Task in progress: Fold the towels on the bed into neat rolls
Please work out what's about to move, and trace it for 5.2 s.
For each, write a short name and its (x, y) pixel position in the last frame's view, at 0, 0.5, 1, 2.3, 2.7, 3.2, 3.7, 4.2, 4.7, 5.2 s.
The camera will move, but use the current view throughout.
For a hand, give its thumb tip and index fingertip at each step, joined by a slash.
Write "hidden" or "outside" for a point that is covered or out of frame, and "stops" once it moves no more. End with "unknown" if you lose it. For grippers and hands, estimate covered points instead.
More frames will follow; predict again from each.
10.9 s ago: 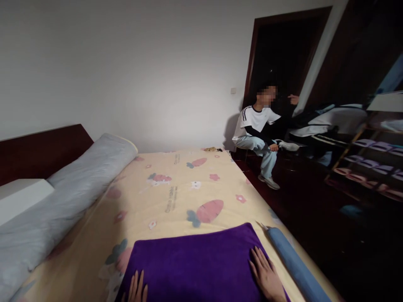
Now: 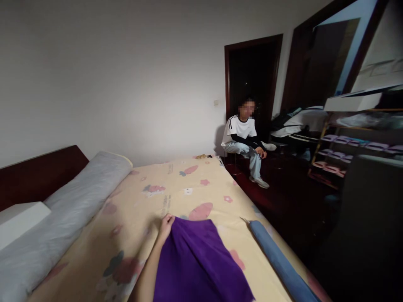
purple towel: (195, 262) (187, 259) (189, 256) (187, 221) (200, 258) (205, 279) (207, 286) (206, 278) stops
left hand: (176, 215)/(175, 221) (129, 239)/(128, 238) (106, 257)/(109, 250) (132, 221)/(133, 221) outside outside outside outside outside outside/(205, 301)

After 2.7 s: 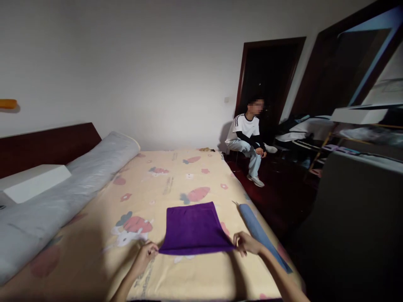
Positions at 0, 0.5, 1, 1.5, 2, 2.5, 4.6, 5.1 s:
purple towel: (193, 229) (195, 247) (196, 253) (195, 248) stops
left hand: (159, 251)/(157, 253) (154, 286)/(157, 284) (159, 287)/(163, 282) (189, 277)/(193, 257) (175, 277)/(176, 259) (189, 275)/(195, 252) unknown
right hand: (235, 250)/(237, 248) (240, 282)/(242, 276) (226, 266)/(228, 266) (196, 280)/(188, 261) (218, 277)/(215, 260) (202, 274)/(193, 253) (211, 237)/(207, 226) (208, 228)/(206, 218)

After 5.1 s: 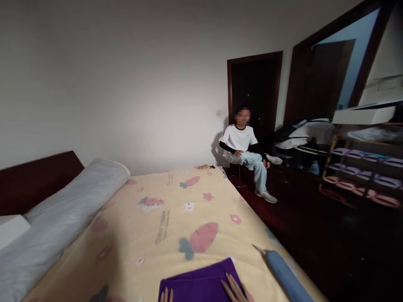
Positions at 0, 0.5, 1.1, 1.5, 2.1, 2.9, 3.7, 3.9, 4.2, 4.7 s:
purple towel: (201, 287) (201, 287) (201, 287) (201, 287) outside outside outside outside outside outside
right hand: (225, 301)/(219, 281) (224, 298)/(219, 278) outside outside outside outside outside outside outside outside

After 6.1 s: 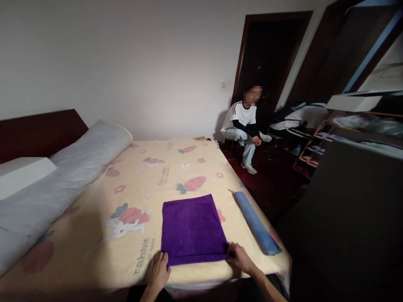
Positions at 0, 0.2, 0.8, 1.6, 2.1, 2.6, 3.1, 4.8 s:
left hand: (164, 268)/(167, 255) (164, 269)/(167, 257) (159, 265)/(167, 254) (156, 266)/(163, 262) (154, 273)/(160, 267) unknown
right hand: (231, 258)/(228, 255) (230, 253)/(231, 253) (231, 260)/(223, 253) (231, 255)/(225, 253) (231, 257)/(227, 253) (231, 250)/(228, 246) (209, 258)/(205, 252) (193, 256)/(187, 248)

